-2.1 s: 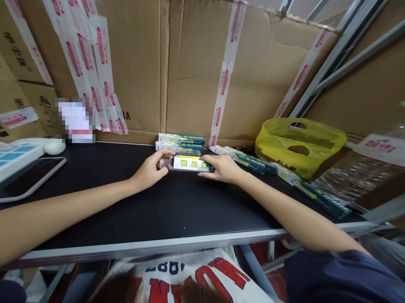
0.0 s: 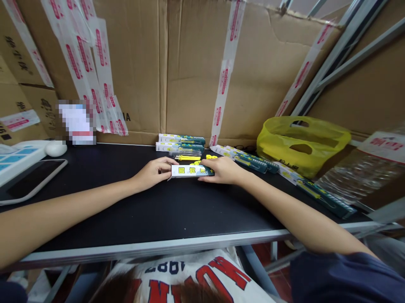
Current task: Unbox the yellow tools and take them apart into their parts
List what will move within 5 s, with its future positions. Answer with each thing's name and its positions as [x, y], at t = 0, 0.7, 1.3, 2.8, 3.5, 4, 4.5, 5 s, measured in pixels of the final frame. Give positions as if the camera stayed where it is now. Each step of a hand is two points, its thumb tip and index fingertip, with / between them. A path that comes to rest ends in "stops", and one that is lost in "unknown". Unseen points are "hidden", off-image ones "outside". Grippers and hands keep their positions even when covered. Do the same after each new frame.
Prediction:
white and green tool box: [193, 171] [199, 164] [199, 164] [248, 151] [252, 152] stops
yellow and clear spring scale: hidden [174, 165] [174, 167] [184, 164] [187, 167] [189, 165] [188, 167] [186, 168]
metal wire hanging loop: hidden hidden hidden [204, 178] [203, 178] [201, 173] [198, 168] [196, 163]
left hand: [173, 173]/[172, 180] [171, 163]/[167, 174] [173, 167]/[169, 164] [170, 160]/[169, 164] [173, 164]/[171, 166] [175, 171]/[175, 166] [174, 173]/[172, 169] [175, 175]/[170, 171]
right hand: [199, 179]/[201, 167] [206, 172]/[207, 160] [206, 172]/[208, 159] [240, 150]/[245, 147] [201, 173]/[197, 170] [202, 171]/[201, 168] [201, 172]/[201, 166] [199, 173]/[198, 165]

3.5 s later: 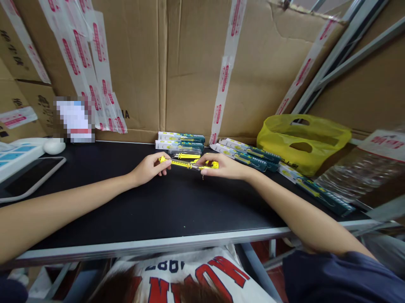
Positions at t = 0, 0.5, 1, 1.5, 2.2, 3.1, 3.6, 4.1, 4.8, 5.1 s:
yellow and clear spring scale: [187, 165] [189, 164] [188, 165] [185, 167] [174, 172] [175, 171] [174, 170] [174, 171] [175, 176] [173, 176]
small yellow screw cap: [216, 165] [216, 163] [215, 164] [214, 165] [203, 170] [200, 170] [198, 170] [198, 174] [197, 179] [196, 177]
metal wire hanging loop: [203, 176] [200, 171] [198, 166] [195, 162] [189, 167] [190, 180] [189, 180] [187, 180] [180, 184] [180, 178]
yellow flanged end plug: [206, 167] [207, 164] [206, 164] [205, 165] [193, 170] [190, 170] [189, 170] [187, 170] [187, 177] [186, 176]
left hand: [172, 162]/[171, 164] [175, 169]/[175, 164] [173, 172]/[171, 167] [175, 173]/[170, 170] [174, 176]/[183, 169] [175, 174]/[179, 169] [175, 172]/[179, 168] [174, 172]/[177, 170] [174, 176]/[178, 175] [178, 182]/[176, 175]
right hand: [201, 171]/[196, 168] [202, 169]/[201, 166] [201, 170]/[201, 165] [199, 172]/[198, 163] [192, 174]/[192, 166] [197, 171]/[201, 175] [197, 166]/[201, 174] [195, 169]/[199, 175] [184, 182]/[195, 177] [187, 178]/[196, 179]

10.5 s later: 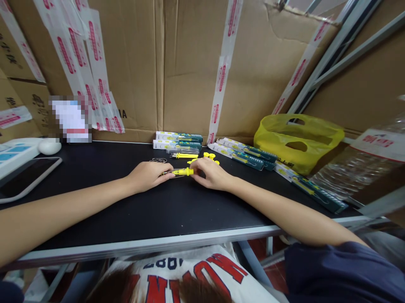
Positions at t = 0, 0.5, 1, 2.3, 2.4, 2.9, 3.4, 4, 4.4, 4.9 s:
small yellow screw cap: [192, 172] [192, 170] [212, 153] [213, 158] [213, 158] hidden hidden hidden hidden hidden
metal wire hanging loop: [178, 176] [178, 175] [178, 175] [178, 176] [178, 176] [179, 176] [179, 174] [183, 169] [182, 172] [181, 173]
yellow flanged end plug: [183, 172] [183, 171] [183, 171] [183, 172] [184, 172] [184, 172] [185, 172] [181, 162] [179, 166] [179, 168]
left hand: [174, 174]/[171, 174] [173, 174]/[170, 173] [173, 174]/[170, 173] [173, 174]/[170, 174] [174, 175]/[171, 174] [173, 175]/[170, 173] [174, 177]/[174, 173] [172, 170]/[176, 160] [172, 173]/[179, 162] [172, 174]/[179, 164]
right hand: [192, 176]/[192, 172] [191, 174]/[193, 173] [213, 156]/[213, 153] [216, 160]/[215, 160] [217, 162]/[215, 161] [197, 168]/[194, 159] [185, 179]/[187, 173] [181, 172]/[180, 177] [182, 178]/[181, 181] [184, 180]/[182, 182]

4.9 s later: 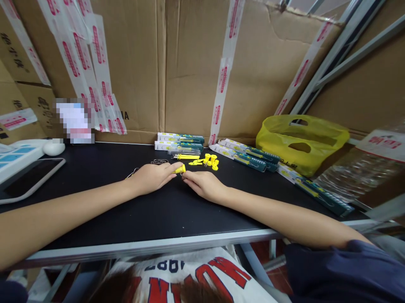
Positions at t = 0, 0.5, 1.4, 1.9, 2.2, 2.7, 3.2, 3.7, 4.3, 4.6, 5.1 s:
yellow and clear spring scale: [163, 173] [165, 173] [166, 176] [164, 182] [163, 183] [161, 183] [160, 182] stops
metal wire hanging loop: [183, 174] [186, 178] [187, 181] [183, 172] [185, 171] [159, 159] [161, 161] hidden hidden hidden hidden
yellow flanged end plug: [180, 169] [182, 169] [182, 174] [189, 182] [188, 184] [186, 184] [186, 183] [185, 181] [190, 178] [203, 158] [225, 156]
left hand: [174, 175]/[181, 165] [174, 174]/[175, 169] [177, 178]/[174, 174] [183, 188]/[178, 182] [184, 189]/[179, 184] [179, 187]/[182, 183] [178, 186]/[181, 181] [179, 184]/[182, 181] [178, 182]/[181, 178] stops
right hand: [185, 182]/[184, 183] [185, 174]/[184, 168] [186, 173]/[178, 174] [186, 172]/[179, 171] [186, 166]/[182, 164] [159, 154]/[157, 154] [165, 150]/[166, 155] [186, 187]/[187, 181] [191, 184]/[192, 178] [205, 160]/[204, 157] [225, 157]/[222, 154]

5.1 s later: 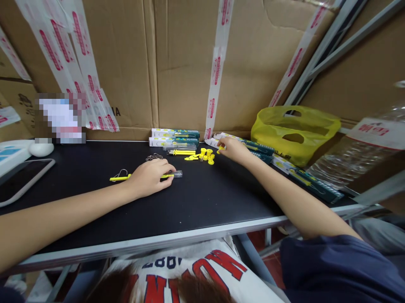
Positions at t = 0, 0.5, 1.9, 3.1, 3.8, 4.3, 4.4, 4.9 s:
yellow and clear spring scale: [155, 176] [155, 176] [173, 172] stops
left hand: [172, 177]/[174, 173] [172, 177]/[175, 173] [170, 170]/[168, 165] [172, 178]/[170, 174] stops
right hand: [221, 151]/[217, 148] [216, 157]/[211, 149] [197, 173]/[196, 170] [193, 177]/[193, 175] [201, 169]/[200, 168] [211, 154]/[207, 154] [210, 155]/[207, 155] [209, 158]/[205, 158]

